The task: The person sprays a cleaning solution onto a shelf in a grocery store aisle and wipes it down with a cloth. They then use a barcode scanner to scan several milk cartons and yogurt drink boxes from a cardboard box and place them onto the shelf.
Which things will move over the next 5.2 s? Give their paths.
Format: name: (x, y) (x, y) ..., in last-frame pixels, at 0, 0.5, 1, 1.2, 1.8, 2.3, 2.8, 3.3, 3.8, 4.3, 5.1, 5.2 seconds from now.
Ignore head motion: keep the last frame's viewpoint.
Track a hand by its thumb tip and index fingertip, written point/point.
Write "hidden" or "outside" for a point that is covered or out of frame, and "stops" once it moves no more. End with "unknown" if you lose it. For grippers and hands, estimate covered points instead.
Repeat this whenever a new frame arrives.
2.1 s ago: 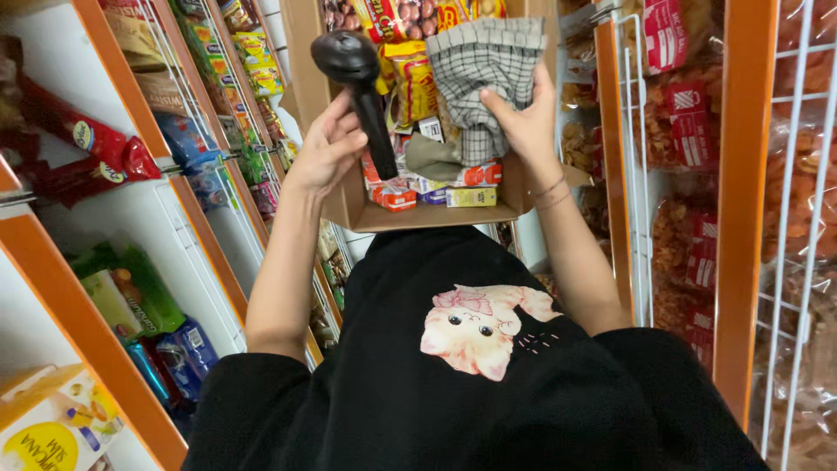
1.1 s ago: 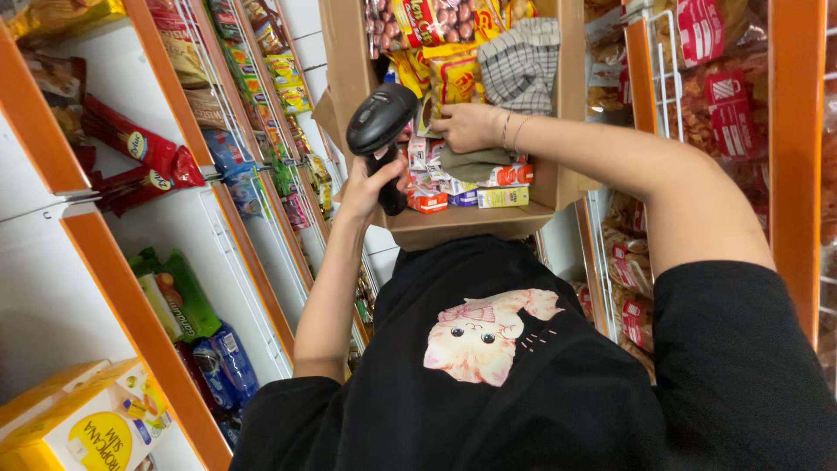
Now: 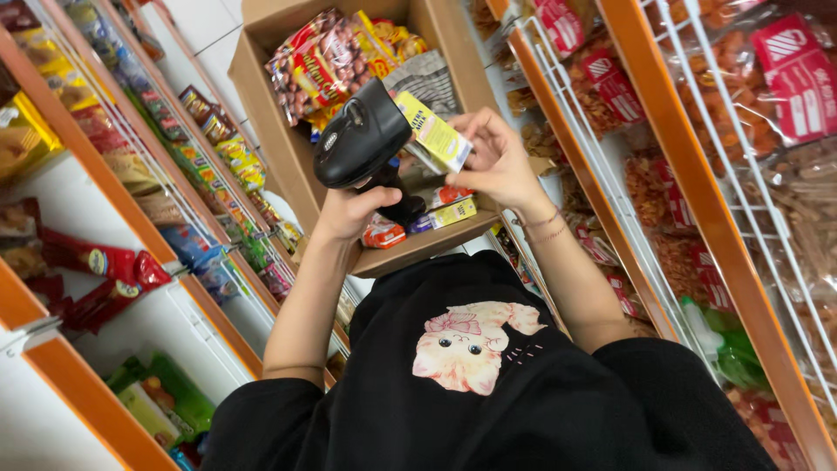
black barcode scanner: (366, 147) (462, 121) (561, 148) (608, 237) (673, 296) outside outside outside outside outside (717, 193) (545, 155)
yellow Ultra Milk carton: (433, 132) (526, 139) (723, 172) (794, 218) outside outside outside outside outside outside outside hidden
left hand: (395, 199)/(388, 142) (479, 188)/(484, 108) (547, 214)/(565, 163) (576, 276)/(622, 224) (635, 324)/(691, 296) outside outside outside outside outside (661, 199)/(712, 137) (513, 186)/(525, 121)
right hand: (448, 178)/(465, 135) (537, 194)/(512, 118) (745, 237)/(725, 100) (811, 277)/(832, 158) outside outside outside outside outside outside outside (804, 198)/outside

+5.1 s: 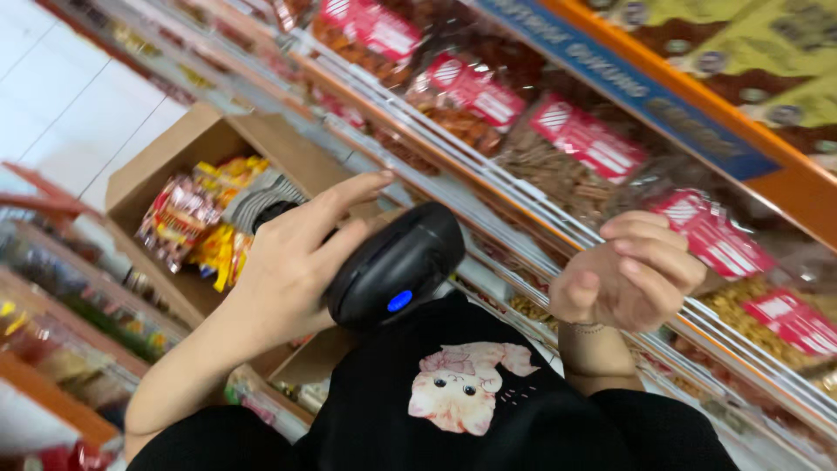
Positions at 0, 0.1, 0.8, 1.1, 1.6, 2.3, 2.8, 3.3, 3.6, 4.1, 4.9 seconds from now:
black barcode scanner: (390, 266) (244, 270) (162, 301) (169, 300) (181, 297) (204, 313) (221, 324) stops
olive green cloth: (309, 276) (309, 276) (309, 276) (309, 276) (309, 276) (316, 253) (337, 268) (300, 259) (243, 231) (293, 231) (296, 279)
yellow Ultra Milk carton: (356, 287) (356, 287) (356, 287) (356, 287) hidden hidden (336, 248) (334, 217) (304, 210) (275, 180) (282, 203)
left hand: (375, 276)/(376, 228) (298, 290)/(281, 242) (239, 296)/(227, 284) (243, 299)/(237, 290) (248, 301)/(239, 291) (299, 291)/(297, 269) (315, 264)/(307, 254) (277, 275)/(283, 249) (247, 248)/(217, 214) (308, 268)/(295, 237) (288, 298)/(271, 268)
right hand: (588, 278)/(626, 263) (479, 246)/(503, 228) (260, 266)/(239, 261) (306, 266)/(294, 260) (335, 278)/(340, 275) (356, 261)/(354, 262) (351, 263)/(335, 231) (350, 212)/(329, 205) (312, 226)/(302, 193) (289, 180)/(288, 142) (300, 197)/(290, 183)

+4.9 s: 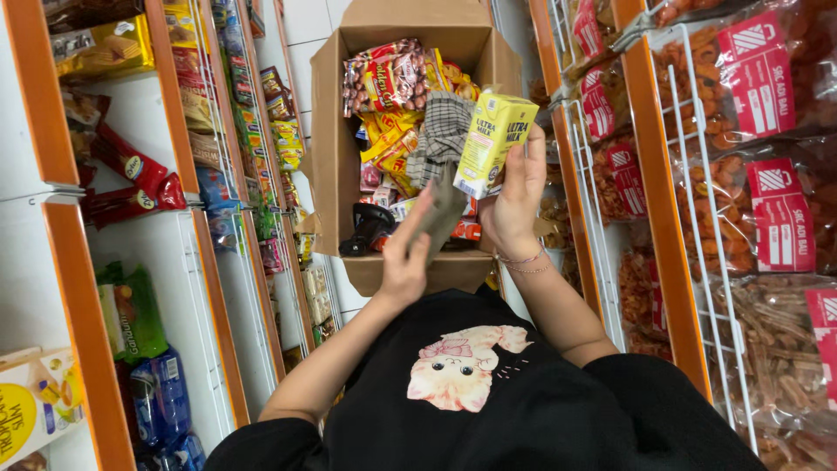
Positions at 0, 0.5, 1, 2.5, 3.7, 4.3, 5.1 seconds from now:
gray plaid cloth: (439, 135) (439, 135) (439, 135) (457, 154) (441, 191) (406, 163) (446, 200)
olive green cloth: (439, 216) (398, 157) (446, 196) hidden hidden hidden (485, 208)
yellow Ultra Milk carton: (493, 144) (423, 195) (483, 164) hidden (493, 139) (443, 176) (541, 144)
left hand: (427, 230)/(427, 193) (417, 201)/(385, 147) (442, 223)/(447, 185) (469, 218)/(483, 176) (462, 230)/(462, 193) (450, 202)/(425, 125) (474, 205)/(471, 181)
right hand: (516, 149)/(508, 127) (427, 218)/(426, 176) (494, 179)/(478, 139) (488, 156)/(501, 110) (500, 151)/(490, 122) (465, 190)/(447, 159) (572, 142)/(533, 122)

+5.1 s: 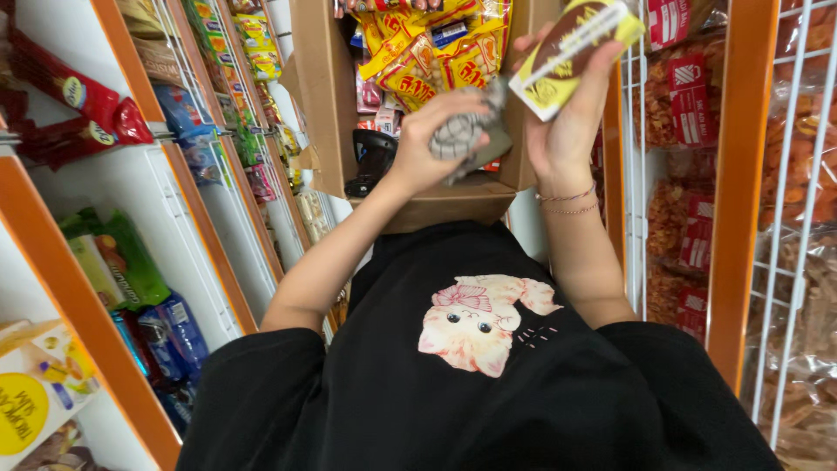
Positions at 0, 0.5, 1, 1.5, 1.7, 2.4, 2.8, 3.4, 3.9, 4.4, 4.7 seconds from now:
black barcode scanner: (370, 160) (406, 136) (428, 129) (487, 201) (485, 206) (526, 287) outside hidden outside outside outside
gray plaid cloth: (463, 131) (517, 314) stops
yellow Ultra Milk carton: (575, 55) (574, 55) (560, 60) (576, 66) (578, 70) (690, 204) outside outside outside outside outside
left hand: (487, 139)/(484, 109) (418, 140)/(391, 123) (420, 172)/(396, 118) (471, 229)/(460, 186) (462, 232)/(452, 189) (486, 275)/(513, 229) (680, 369)/(738, 352) outside outside outside outside
right hand: (616, 50)/(565, 25) (584, 51)/(588, 19) (566, 59)/(578, 20) (575, 62)/(583, 31) (577, 68)/(589, 36) (657, 245)/(752, 148) (762, 446)/outside outside outside outside outside

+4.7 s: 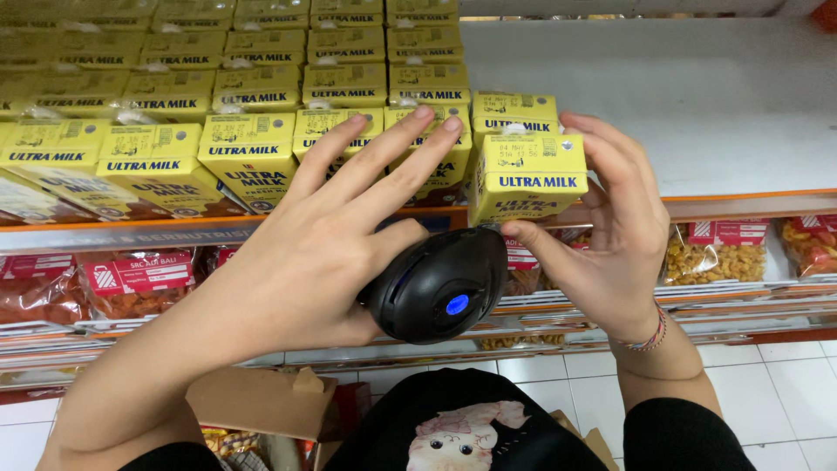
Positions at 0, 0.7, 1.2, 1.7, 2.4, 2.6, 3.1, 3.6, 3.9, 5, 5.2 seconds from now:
black barcode scanner: (438, 284) (438, 278) (437, 276) (433, 268) (427, 265) (429, 265) (361, 353) outside outside outside outside
yellow Ultra Milk carton: (527, 178) (523, 153) (514, 147) (509, 144) (496, 158) (496, 156) outside stops
left hand: (379, 303)/(414, 242) (387, 295)/(410, 242) (375, 299)/(404, 241) (379, 285)/(409, 231) (371, 287)/(404, 231) (376, 288)/(411, 230) (349, 351)/(315, 311) outside outside outside outside
right hand: (503, 217)/(566, 130) (498, 193)/(556, 116) (490, 181)/(545, 108) (486, 175)/(544, 102) (486, 184)/(514, 121) (484, 183)/(509, 131) (480, 218)/(553, 161) outside/(136, 468) outside outside outside

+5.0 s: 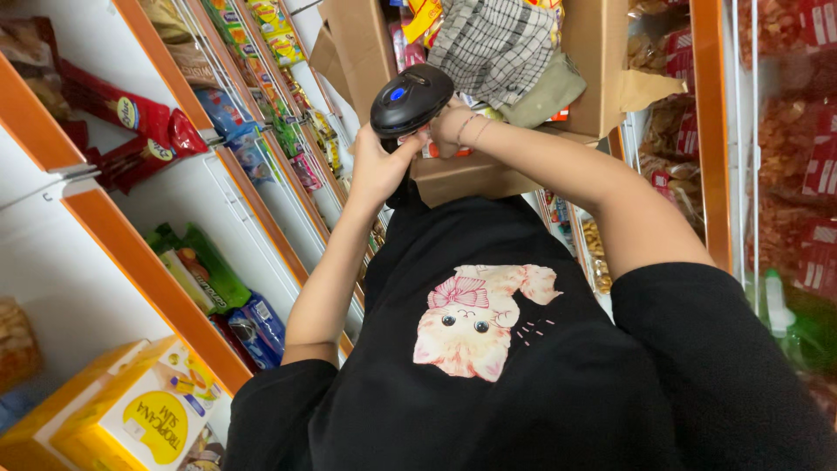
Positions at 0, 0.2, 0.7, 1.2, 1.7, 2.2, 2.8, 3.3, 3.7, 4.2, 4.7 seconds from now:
black barcode scanner: (408, 115) (412, 108) (478, 108) (636, 247) (652, 270) (830, 358) outside outside outside outside (377, 127)
orange and white yogurt drink carton: (437, 148) (437, 147) (648, 116) (774, 199) outside outside outside outside outside outside hidden
left hand: (422, 137)/(420, 130) (429, 132)/(424, 126) (495, 156)/(491, 119) (604, 271)/(633, 233) (635, 303)/(668, 253) (809, 362)/outside outside outside outside outside (394, 164)/(381, 124)
right hand: (448, 156)/(421, 135) (444, 160)/(422, 123) (708, 98)/(640, 76) (809, 204)/(812, 162) outside outside outside outside outside outside (516, 154)/(520, 143)

